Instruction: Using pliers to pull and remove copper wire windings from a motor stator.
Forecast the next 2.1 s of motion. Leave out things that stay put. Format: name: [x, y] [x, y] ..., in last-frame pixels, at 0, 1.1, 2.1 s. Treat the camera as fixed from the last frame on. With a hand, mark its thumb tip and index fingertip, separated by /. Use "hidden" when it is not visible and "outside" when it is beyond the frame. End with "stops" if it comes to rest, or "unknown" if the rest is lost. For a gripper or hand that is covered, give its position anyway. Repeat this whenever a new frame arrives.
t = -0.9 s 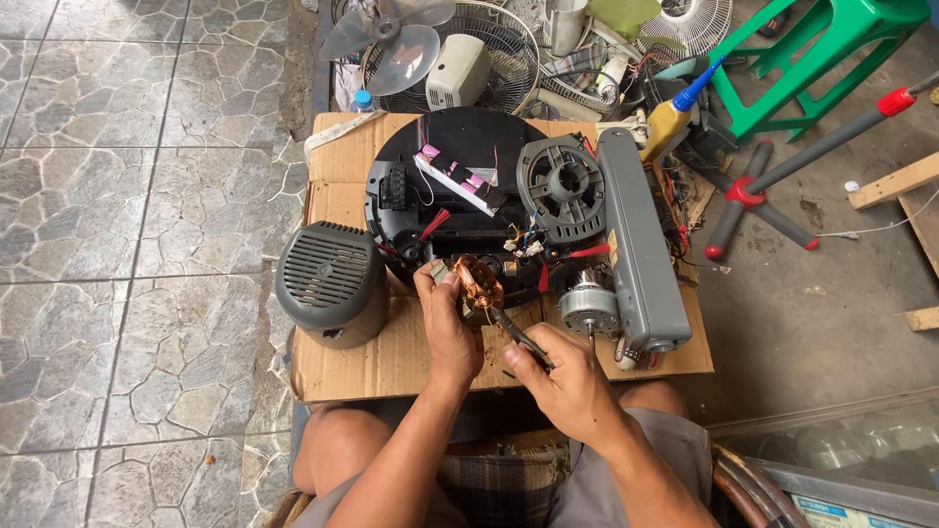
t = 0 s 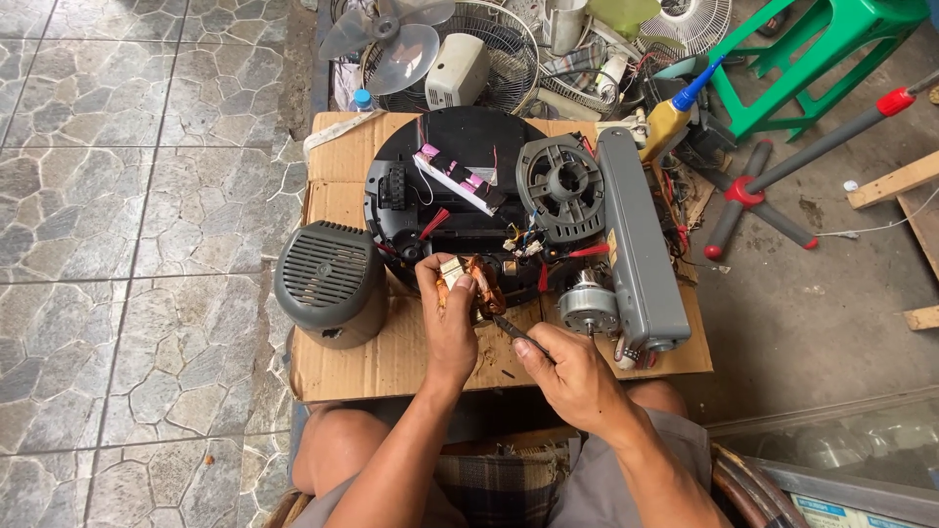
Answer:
motor stator with copper windings: [472, 286] [503, 303] [490, 301]
black-handled pliers: [518, 336] [540, 349] [534, 367]
left hand: [461, 280]/[456, 266] [486, 288]/[495, 279] [469, 285]/[479, 272]
right hand: [521, 344]/[545, 369] [550, 335]/[552, 369] [544, 366]/[525, 383]

